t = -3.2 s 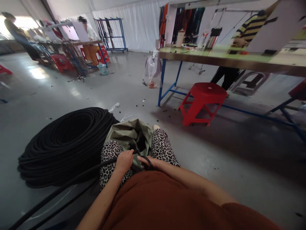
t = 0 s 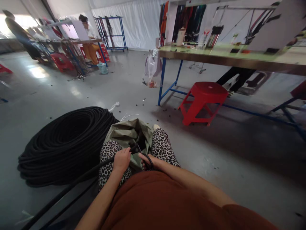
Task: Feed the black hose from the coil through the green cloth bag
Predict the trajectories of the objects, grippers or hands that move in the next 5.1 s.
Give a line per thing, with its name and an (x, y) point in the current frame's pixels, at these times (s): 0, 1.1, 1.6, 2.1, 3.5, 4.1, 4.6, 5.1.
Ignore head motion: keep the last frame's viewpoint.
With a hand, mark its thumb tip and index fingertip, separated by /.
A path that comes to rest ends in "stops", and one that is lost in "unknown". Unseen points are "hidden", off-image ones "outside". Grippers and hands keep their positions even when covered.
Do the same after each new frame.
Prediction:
right hand: (139, 153)/(142, 162) (138, 154)/(141, 161) (138, 155)/(143, 164) (138, 158)/(142, 165) (140, 160)/(145, 165) (140, 158)/(144, 165) stops

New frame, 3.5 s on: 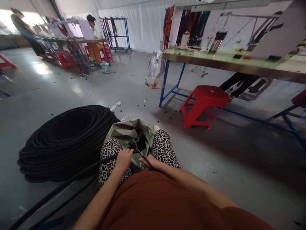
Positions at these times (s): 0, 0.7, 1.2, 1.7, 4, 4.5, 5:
right hand: (140, 160)/(144, 165) (140, 157)/(144, 165) (139, 156)/(144, 163) (139, 156)/(141, 164) (138, 156)/(142, 166) (139, 154)/(143, 163) (140, 155)/(143, 163)

